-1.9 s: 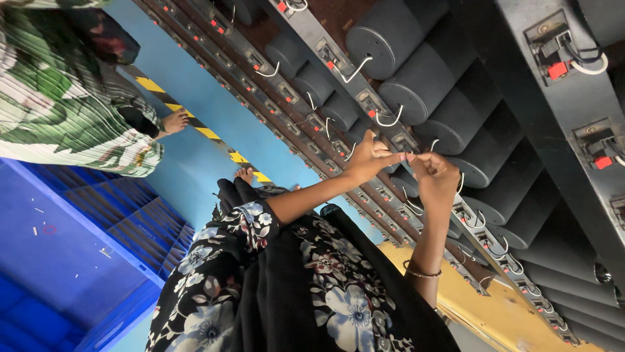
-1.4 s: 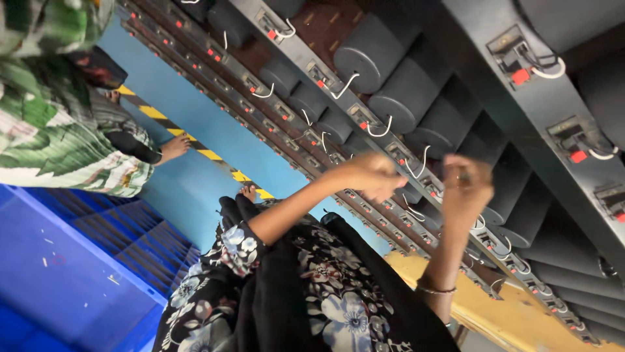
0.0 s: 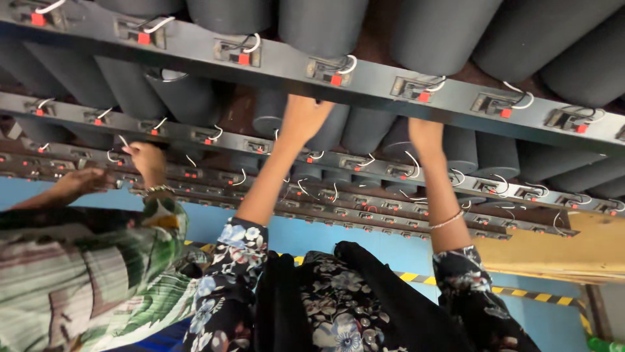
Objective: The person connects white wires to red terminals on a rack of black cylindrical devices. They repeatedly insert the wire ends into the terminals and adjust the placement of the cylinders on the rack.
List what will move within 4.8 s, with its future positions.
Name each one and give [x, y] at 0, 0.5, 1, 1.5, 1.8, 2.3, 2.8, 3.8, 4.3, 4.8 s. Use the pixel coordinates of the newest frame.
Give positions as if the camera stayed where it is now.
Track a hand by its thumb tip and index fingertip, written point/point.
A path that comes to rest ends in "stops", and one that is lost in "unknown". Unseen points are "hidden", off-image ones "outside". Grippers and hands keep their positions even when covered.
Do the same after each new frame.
black cylindrical device: hidden [255, 92] [252, 111] [248, 133] [248, 133] [248, 133] hidden hidden hidden hidden
black cylindrical device: hidden hidden [433, 137] [453, 156] [453, 156] hidden hidden hidden hidden hidden
left hand: [335, 92]/[325, 73] [284, 72]/[274, 50] [293, 88]/[256, 60] [443, 157]/[437, 140] [490, 132]/[484, 128] [450, 125]/[444, 120] [495, 140]/[479, 118] [520, 262]/[514, 249] [553, 268]/[542, 261] [553, 235]/[547, 233]
right hand: [409, 100]/[412, 91] [417, 86]/[425, 78] [416, 125]/[434, 109] [505, 128]/[509, 122] [516, 128]/[516, 124] [489, 138]/[496, 128] [510, 152]/[531, 132] [623, 303]/[619, 297] [588, 236]/[581, 225] [570, 227]/[568, 225]

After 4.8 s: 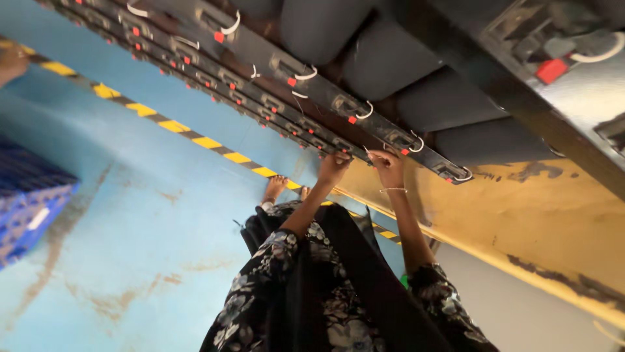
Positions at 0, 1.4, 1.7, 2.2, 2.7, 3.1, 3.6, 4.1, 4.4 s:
white wire: [369, 154] [394, 158] [395, 157] [394, 156] [392, 163] stops
left hand: [352, 158]/[350, 154] [375, 167]/[361, 154] stops
right hand: [369, 154]/[370, 152] [379, 177]/[381, 176] [380, 177]/[381, 175] [378, 176]/[380, 172] [385, 179]/[384, 175] [380, 176]/[381, 175] [372, 177]/[377, 179] stops

